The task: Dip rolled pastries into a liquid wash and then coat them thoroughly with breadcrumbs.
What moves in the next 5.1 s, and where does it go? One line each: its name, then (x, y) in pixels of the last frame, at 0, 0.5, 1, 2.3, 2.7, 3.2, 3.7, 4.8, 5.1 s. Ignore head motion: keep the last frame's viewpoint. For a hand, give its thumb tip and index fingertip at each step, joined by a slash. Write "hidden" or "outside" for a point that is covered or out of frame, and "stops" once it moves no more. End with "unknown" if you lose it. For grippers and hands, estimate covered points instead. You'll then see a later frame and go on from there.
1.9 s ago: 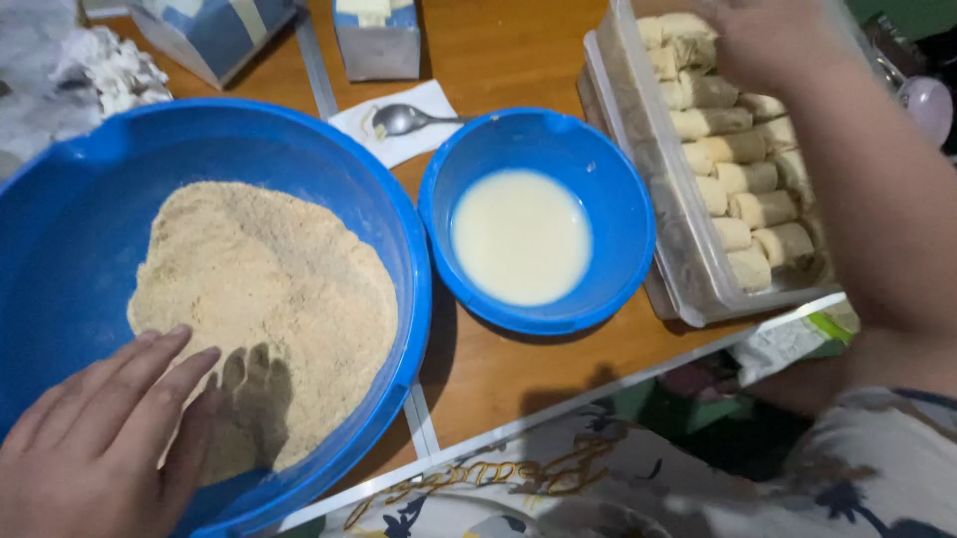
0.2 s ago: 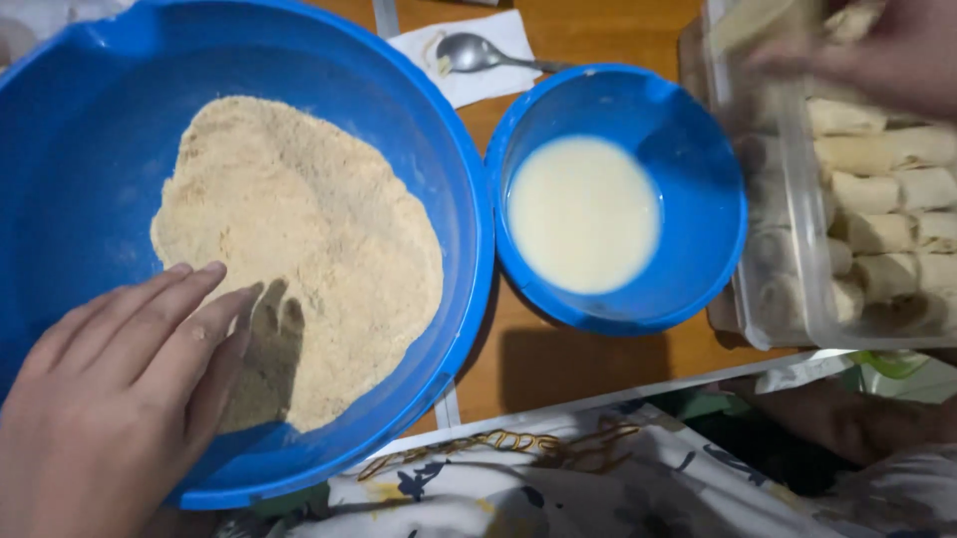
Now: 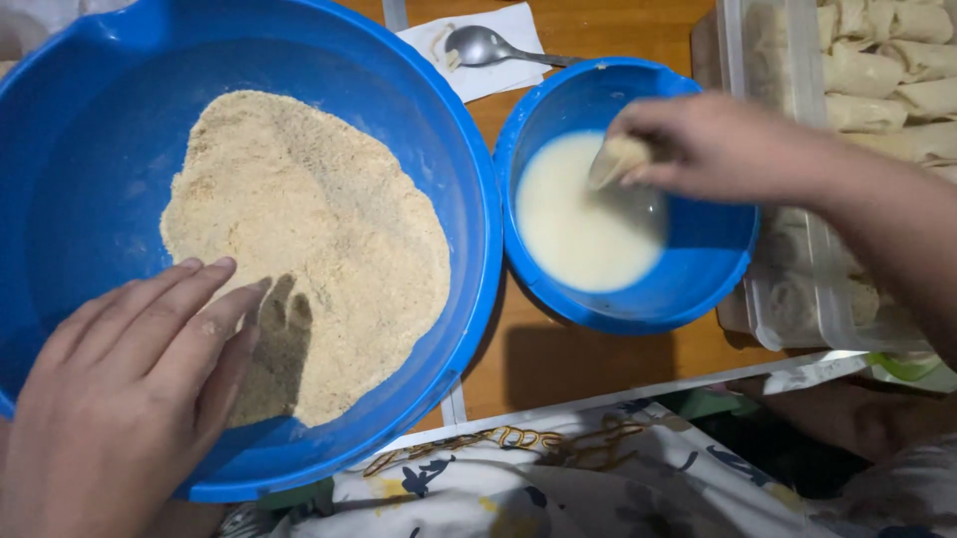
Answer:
rolled pastry: (618, 158) (592, 184) (592, 220) (587, 230) (591, 226) (593, 228) (594, 211) (589, 236) (586, 240)
left hand: (243, 334)/(245, 288) (249, 356)/(249, 295) (254, 354)/(248, 300) stops
right hand: (634, 182)/(619, 138) (608, 210)/(598, 168) (609, 224)/(596, 194) (603, 248)/(594, 204) (599, 249)/(578, 196) (601, 253)/(601, 208) (601, 235)/(600, 187) (609, 258)/(571, 214) (605, 260)/(568, 229)

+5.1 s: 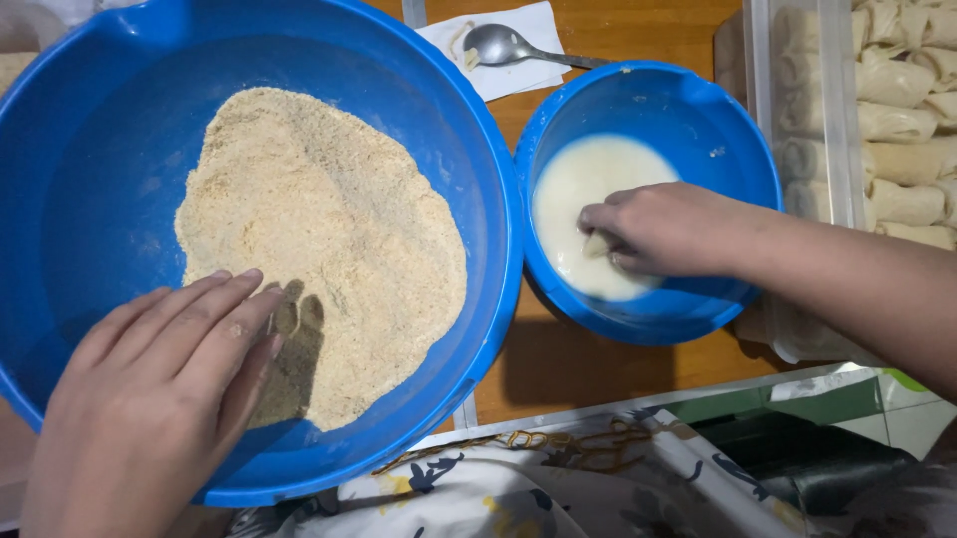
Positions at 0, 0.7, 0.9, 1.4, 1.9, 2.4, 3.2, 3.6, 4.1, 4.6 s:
rolled pastry: (600, 242) (620, 271) (620, 274) (637, 278) (643, 270) (656, 237) (289, 191) (293, 183) stops
left hand: (267, 352)/(266, 295) (258, 349)/(258, 290) (260, 347)/(260, 292) (266, 333)/(253, 296) (273, 335)/(252, 289) (256, 327)/(238, 280) (247, 209)/(229, 173) (237, 118)/(178, 126) (280, 68)/(296, 99) (259, 96)/(279, 79)
right hand: (619, 263)/(582, 230) (626, 299)/(595, 266) (630, 293)/(599, 260) (639, 283)/(610, 260) (648, 277)/(619, 258) (666, 234)/(641, 211) (285, 170)/(286, 148) (307, 129)/(326, 93) (277, 71)/(285, 87) (288, 97)/(268, 85)

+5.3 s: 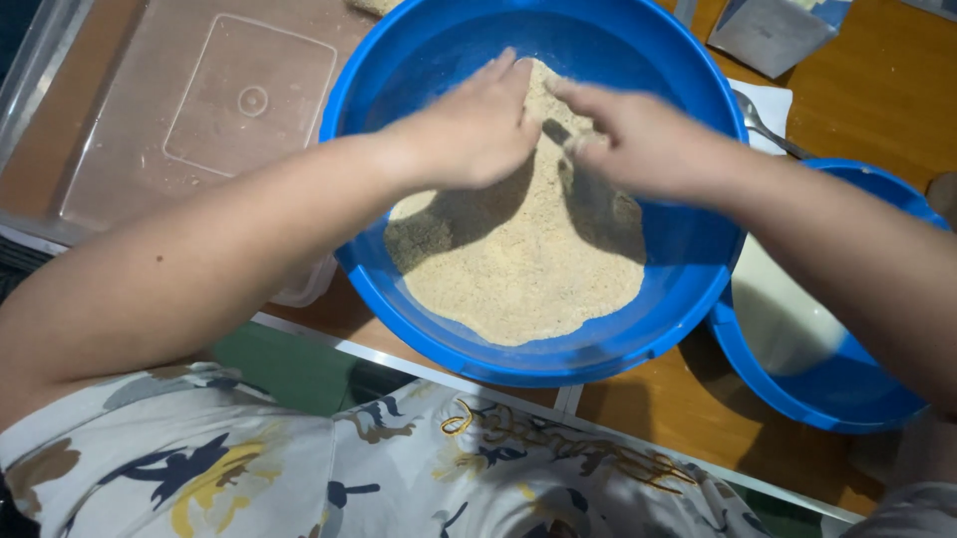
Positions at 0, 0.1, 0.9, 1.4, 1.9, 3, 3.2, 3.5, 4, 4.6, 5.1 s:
left hand: (534, 120)/(517, 58) (530, 146)/(513, 84) (507, 206)/(466, 160) (485, 256)/(443, 243) (514, 187)/(503, 178) (542, 188)/(535, 128) (548, 181)/(534, 129) (544, 98)/(486, 103) (556, 101)/(514, 116) (547, 85)/(497, 112) (556, 86)/(511, 116)
right hand: (573, 145)/(552, 86) (556, 177)/(541, 112) (568, 206)/(581, 147) (589, 273)/(593, 239) (573, 172)/(565, 159) (538, 218)/(545, 133) (539, 206)/(538, 133) (548, 134)/(569, 102) (563, 141)/(563, 151) (561, 124)/(561, 138) (560, 141)/(570, 128)

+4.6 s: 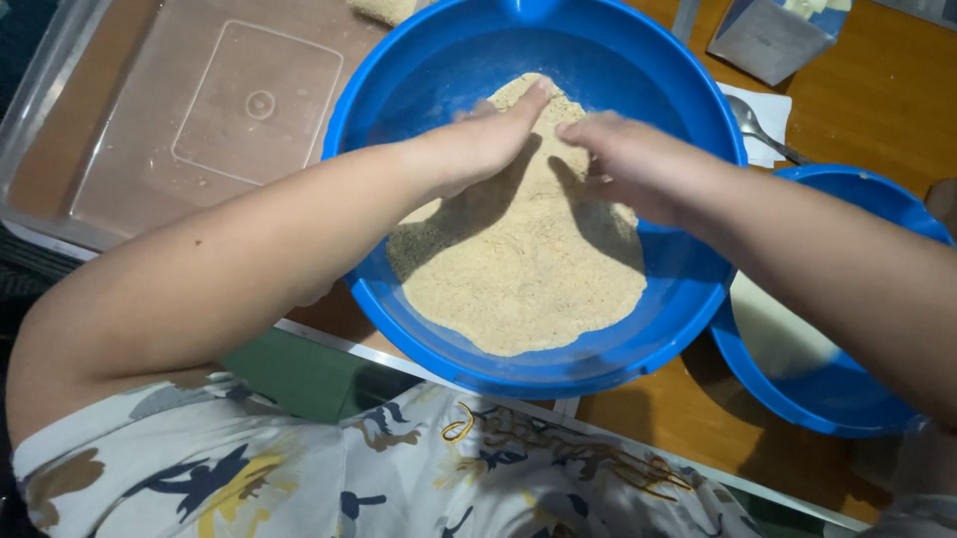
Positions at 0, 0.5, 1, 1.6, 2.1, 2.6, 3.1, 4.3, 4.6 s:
rolled pastry: hidden hidden (551, 179) (532, 182) (537, 186) (550, 190) (566, 195) (568, 189) (563, 174)
left hand: (546, 91)/(497, 116) (556, 92)/(511, 120) (552, 174)/(533, 163) (519, 229)/(516, 154) (524, 216)/(514, 175) (532, 194)/(513, 186) (544, 219)/(557, 109) (559, 111)/(560, 62) (557, 89)/(560, 38)
right hand: (560, 131)/(561, 144) (558, 147)/(570, 134) (549, 182)/(544, 167) (552, 222)/(540, 171) (553, 231)/(541, 150) (547, 171)/(548, 141) (563, 225)/(538, 168) (567, 202)/(552, 170) (556, 187)/(543, 147)

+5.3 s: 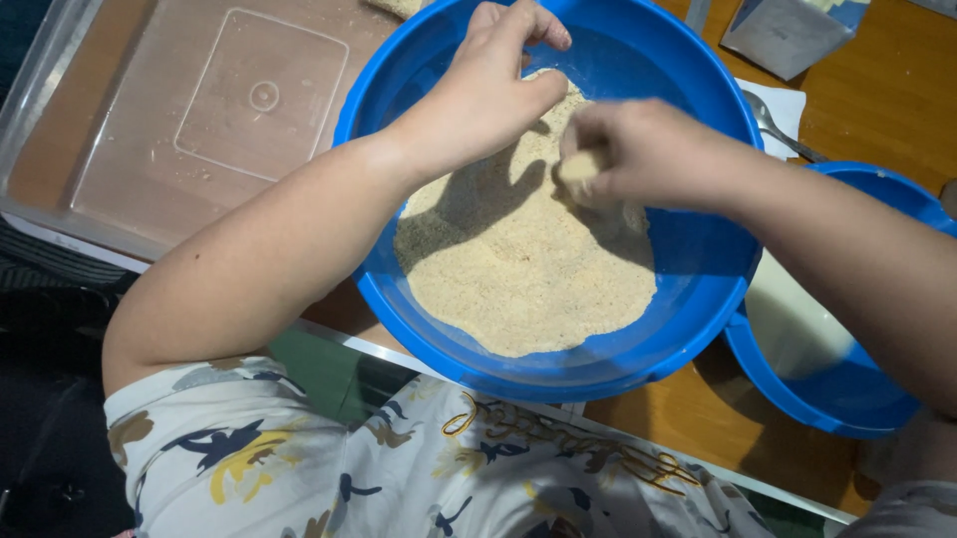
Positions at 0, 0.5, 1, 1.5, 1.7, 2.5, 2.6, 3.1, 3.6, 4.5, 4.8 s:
rolled pastry: (580, 173) (567, 176) (567, 176) (561, 174) (565, 178) (562, 179) (563, 180) (553, 180) (562, 185) (557, 182) (569, 181)
left hand: (556, 80)/(559, 36) (558, 78)/(563, 37) (561, 76)/(567, 35) (562, 78)/(571, 36) (561, 77)/(570, 35) (558, 78)/(566, 39) (559, 78)/(567, 38) (558, 81)/(566, 46) (550, 199)/(537, 167) (568, 166)/(548, 130) (566, 207)/(575, 157)
right hand: (587, 203)/(570, 164) (576, 190)/(556, 150) (575, 198)/(559, 165) (555, 183)/(548, 158) (568, 176)/(571, 129) (579, 187)/(553, 139) (575, 198)/(553, 145) (573, 197)/(561, 147) (582, 192)/(564, 151) (634, 162)/(599, 141) (650, 170)/(613, 147)

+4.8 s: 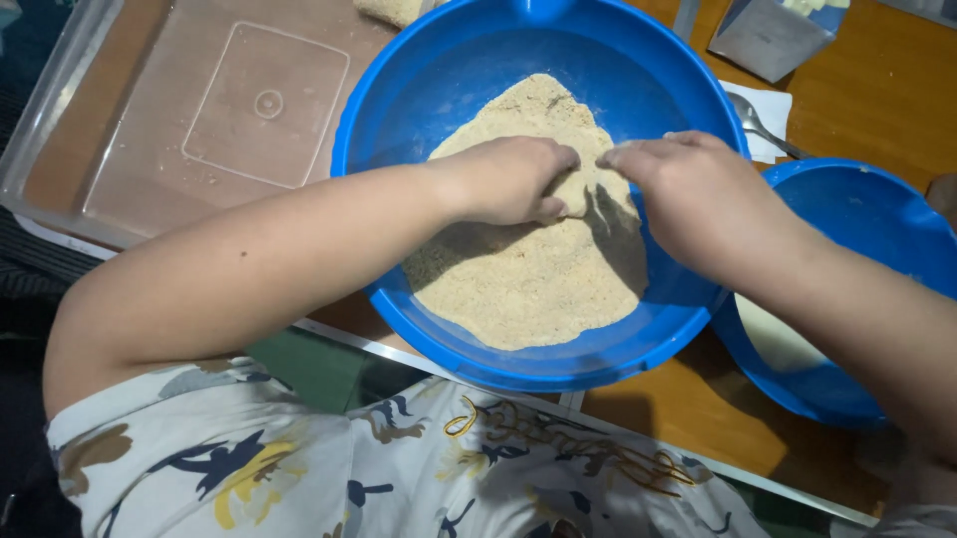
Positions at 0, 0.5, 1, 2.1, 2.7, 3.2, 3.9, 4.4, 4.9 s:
rolled pastry: (567, 191) (571, 198) (572, 190) outside outside outside outside outside outside
left hand: (563, 217)/(573, 168) (560, 219)/(594, 174) (560, 203)/(598, 166) outside outside outside outside outside (499, 300)/(508, 276)
right hand: (646, 183)/(611, 159) (634, 188)/(611, 164) (625, 200)/(618, 171) (656, 210)/(655, 172) (662, 223)/(661, 189) (642, 224)/(638, 188) (646, 221)/(643, 186) (837, 211)/(835, 168) outside

